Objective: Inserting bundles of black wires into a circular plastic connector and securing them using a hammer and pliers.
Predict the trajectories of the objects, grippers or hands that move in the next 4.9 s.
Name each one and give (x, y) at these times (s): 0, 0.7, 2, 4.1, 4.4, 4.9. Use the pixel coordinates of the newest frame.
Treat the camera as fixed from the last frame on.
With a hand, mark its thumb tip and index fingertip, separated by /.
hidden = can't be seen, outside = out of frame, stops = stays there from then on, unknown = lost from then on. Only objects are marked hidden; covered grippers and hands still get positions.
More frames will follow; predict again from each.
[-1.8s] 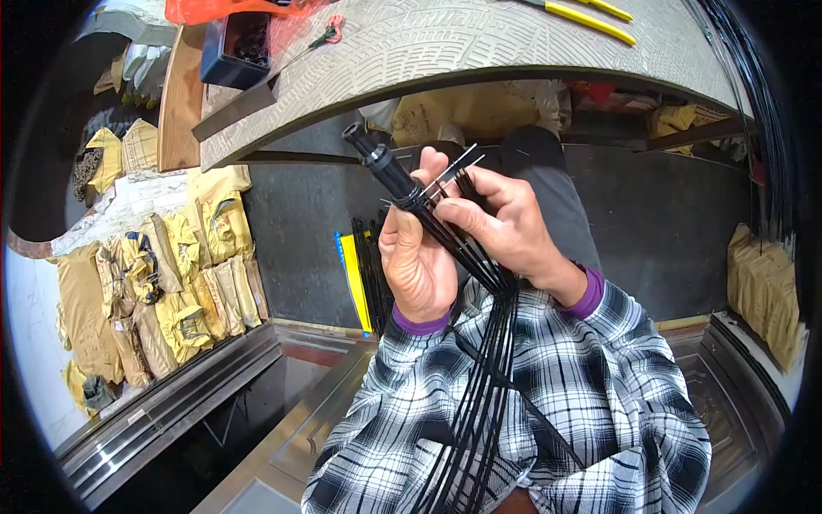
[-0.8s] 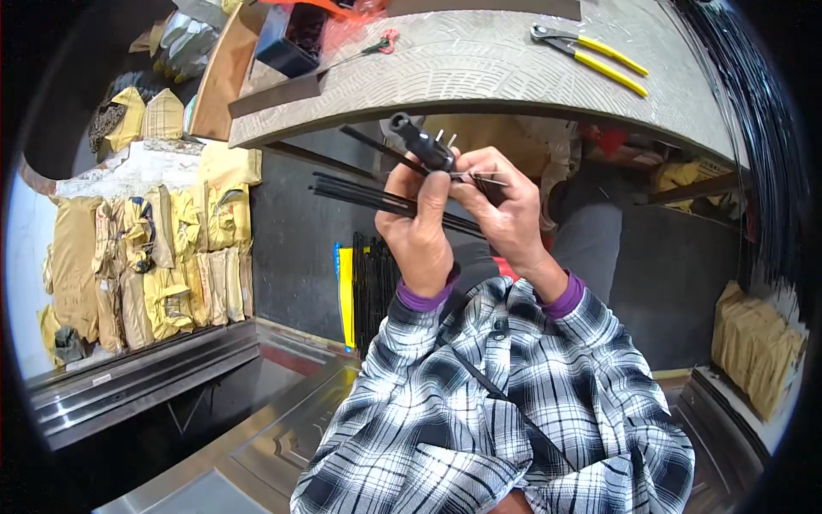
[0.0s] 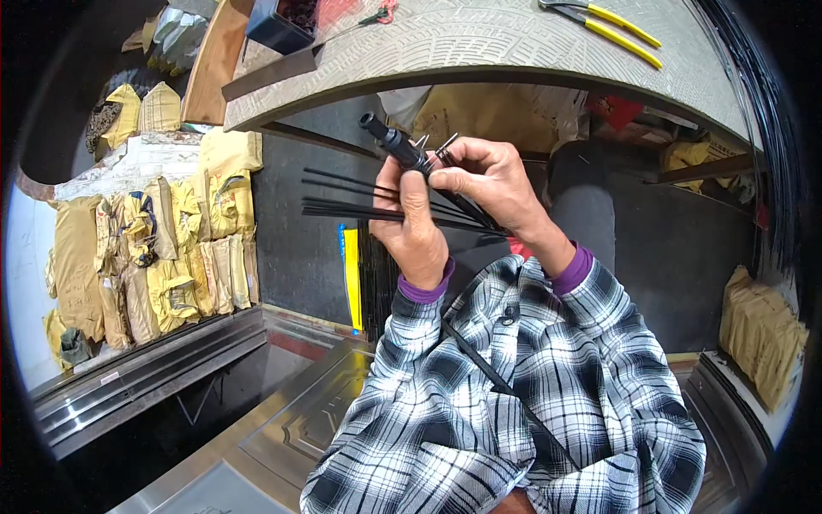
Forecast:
black rib bundle with tubular connector: (430, 180) (425, 187) (416, 189) (476, 174) (472, 199) (502, 218)
yellow-handled pliers: (597, 23) (597, 23) (597, 23) (591, 17) (625, 47) (617, 185)
left hand: (410, 173)/(404, 150) (405, 179)/(406, 164) (398, 191)/(404, 170) (512, 185)/(499, 170) (511, 202)/(497, 192) (528, 218)/(515, 211)
right hand: (434, 180)/(436, 172) (436, 184)/(437, 178) (435, 207)/(436, 190) (603, 31)/(616, 23) (611, 91)/(613, 91) (628, 144)/(603, 125)

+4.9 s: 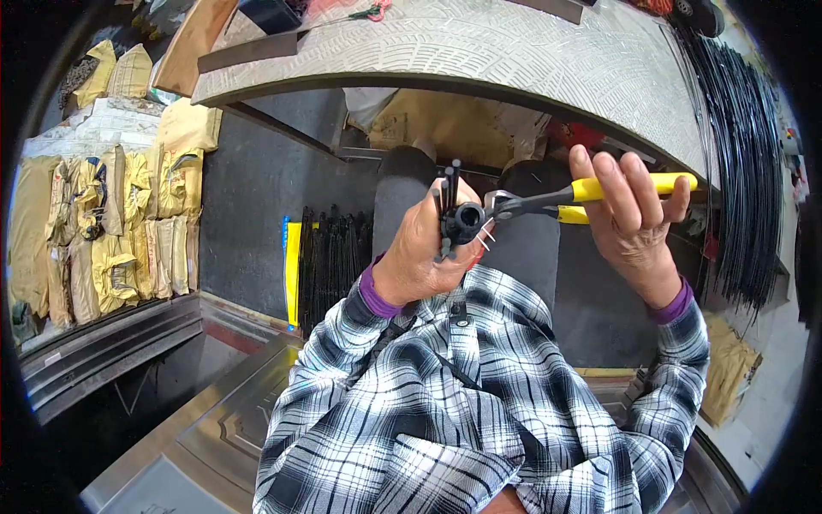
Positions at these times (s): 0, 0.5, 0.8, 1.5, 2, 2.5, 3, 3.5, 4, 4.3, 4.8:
black rib bundle with tubular connector: (459, 222) (457, 215) (460, 228) (442, 284) (450, 291) (444, 254) (451, 248) (451, 242) (420, 222) (399, 221) (393, 213)
yellow-handled pliers: (574, 203) (558, 217) (542, 226) (539, 294) (548, 308) (539, 241) (536, 246) (537, 241) (524, 248) (516, 184) (509, 197)
left hand: (482, 226)/(473, 217) (484, 224)/(470, 206) (478, 235)/(465, 205) (478, 328)/(504, 257) (474, 332)/(502, 263) (493, 293)/(491, 223) (494, 289)/(495, 212) (495, 282)/(496, 213) (451, 302)/(457, 158) (447, 227)/(412, 139) (431, 218)/(404, 133)
right hand: (588, 168)/(569, 149) (573, 176)/(572, 172) (565, 202)/(559, 196) (560, 317)/(548, 265) (570, 326)/(537, 294) (574, 250)/(554, 213) (582, 262)/(565, 230) (570, 258)/(567, 231) (519, 297)/(528, 290) (525, 178)/(495, 147) (504, 201)/(490, 172)

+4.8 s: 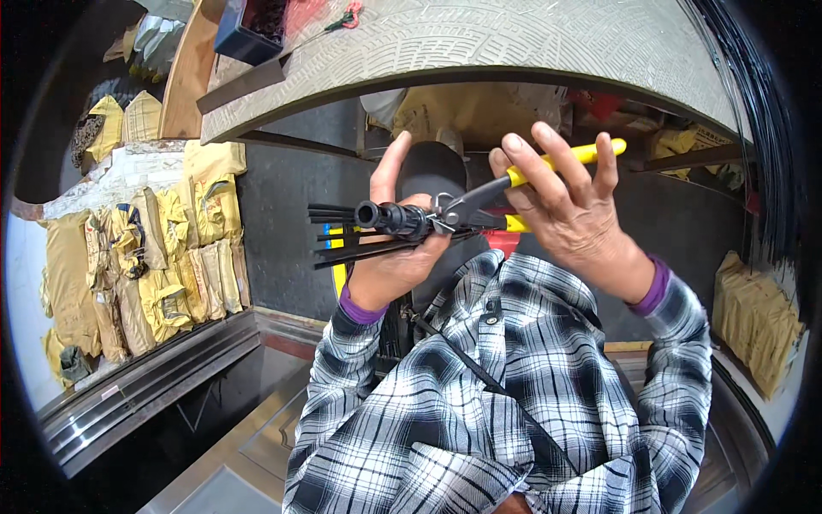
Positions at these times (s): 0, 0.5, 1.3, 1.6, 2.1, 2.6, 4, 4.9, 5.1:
black rib bundle with tubular connector: (405, 224) (427, 269) (416, 235) (415, 215) (422, 180) (403, 195) (383, 219) (385, 215) (391, 213)
yellow-handled pliers: (511, 197) (537, 274) (518, 220) (505, 212) (509, 239) (515, 193) (506, 222) (498, 224) (499, 216)
left hand: (447, 221)/(399, 141) (475, 321)/(492, 228) (465, 270)/(456, 197) (432, 240)/(444, 184) (401, 180)/(469, 174) (387, 213)/(448, 160) (357, 237)/(437, 192) (376, 234)/(440, 189) (379, 236)/(434, 190)
right hand: (519, 192)/(497, 166) (582, 318)/(544, 279) (579, 224)/(549, 193) (557, 226)/(532, 198) (541, 268)/(535, 282) (554, 209)/(531, 181) (535, 253)/(534, 230) (511, 250)/(512, 224) (521, 241)/(517, 207)

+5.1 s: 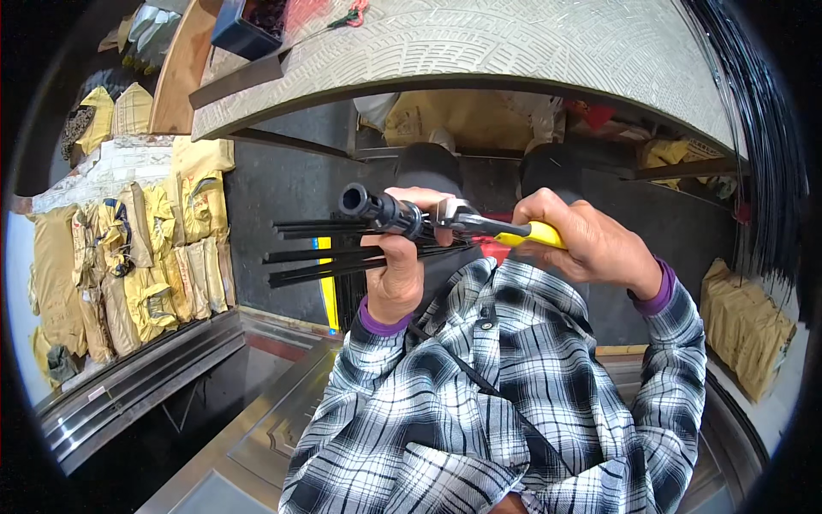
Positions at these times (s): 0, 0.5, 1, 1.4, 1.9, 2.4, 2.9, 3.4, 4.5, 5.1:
black rib bundle with tubular connector: (396, 227) (405, 242) (387, 242) (404, 222) (420, 202) (393, 184) (383, 184) (407, 175) (458, 269) (398, 242)
yellow-handled pliers: (501, 230) (500, 247) (490, 247) (483, 239) outside outside outside (499, 61) (599, 222) (544, 222)
left hand: (386, 255)/(437, 203) (380, 260)/(445, 210) (353, 254)/(436, 201) (382, 237)/(435, 192) (402, 202)/(447, 171) (378, 188)/(423, 161) (369, 185)/(415, 161) (387, 190)/(448, 144) (461, 318)/(495, 239) (379, 264)/(446, 208)
right hand: (523, 256)/(520, 222) (514, 269)/(504, 234) (509, 271)/(500, 238) (497, 267)/(497, 231) outside outside outside (460, 142)/(449, 122) (490, 287)/(494, 253) (561, 221)/(556, 210)

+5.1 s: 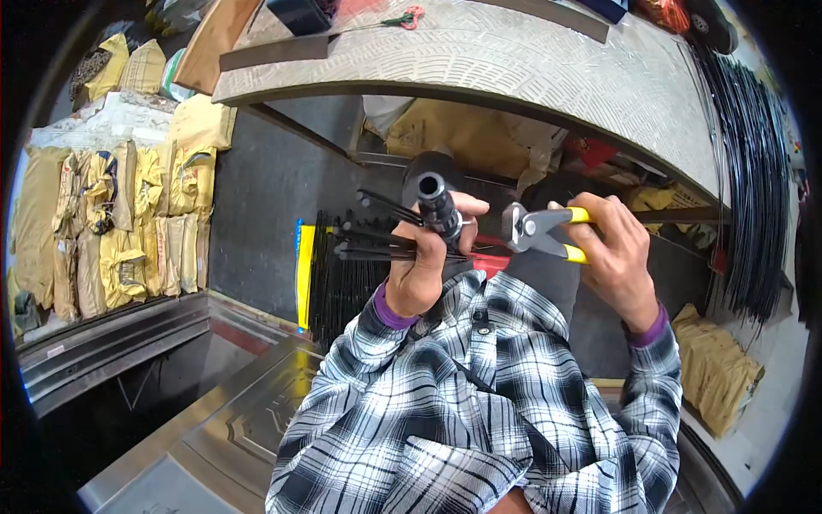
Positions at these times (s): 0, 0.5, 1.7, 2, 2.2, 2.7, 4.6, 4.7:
black rib bundle with tubular connector: (437, 225) (448, 231) (448, 238) (449, 207) (344, 199) (607, 192) hidden hidden
yellow-handled pliers: (556, 233) (547, 218) (550, 248) (598, 87) (604, 72) stops
left hand: (425, 239)/(479, 205) (443, 246)/(481, 204) (446, 254)/(484, 214) (438, 212)/(465, 174) (287, 200)/(355, 143) (521, 227)/(512, 184) (394, 185)/(403, 167) (393, 184)/(403, 165)
right hand: (569, 235)/(568, 224) (586, 216)/(560, 172) (575, 278)/(560, 259) (597, 117)/(602, 96) (542, 190)/(549, 170) (570, 189)/(557, 185) (314, 7)/outside (314, 2)/outside

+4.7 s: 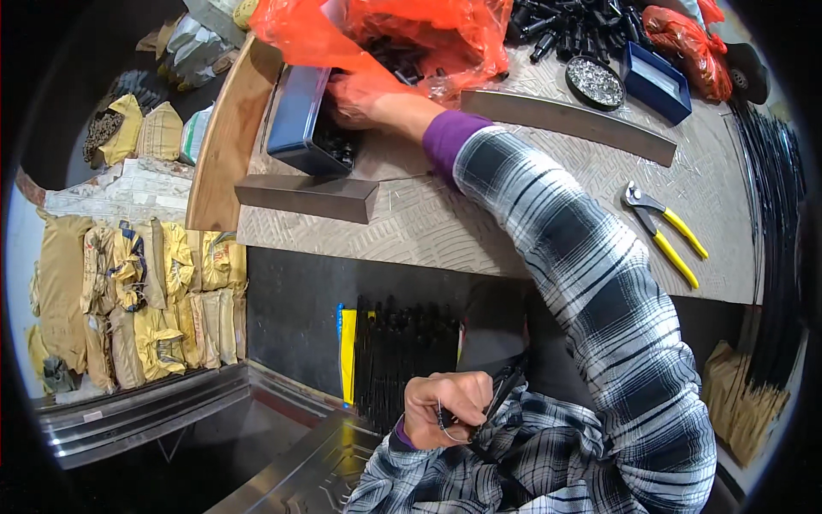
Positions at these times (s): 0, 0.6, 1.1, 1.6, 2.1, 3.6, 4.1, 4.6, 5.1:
black rib bundle with wire loop: (488, 411) (494, 441) (499, 446) (509, 432) (611, 394) (653, 410) (597, 455) (548, 489) (549, 462)
round black plastic connector: hidden hidden hidden hidden (638, 390) (674, 395) (606, 439) (548, 487) (536, 458)
blue tin of black connectors: (311, 121) (330, 123) (343, 117) stops
large orange plastic bag: (385, 41) (398, 35) (405, 48) stops
left hand: (470, 443)/(477, 418) (504, 453)/(510, 436) (510, 459)/(517, 441) (522, 444)/(527, 430) (633, 399)/(631, 381) (660, 422)/(670, 390) (604, 476)/(609, 437) (537, 512)/(559, 467) (526, 480)/(533, 445)
right hand: (329, 107)/(314, 96) (410, 98)/(380, 91) (400, 105)/(387, 103) (440, 119)/(424, 111) (650, 402)/(656, 389) (660, 399)/(683, 386) (587, 453)/(610, 430) (552, 493)/(576, 464) (536, 455)/(560, 449)

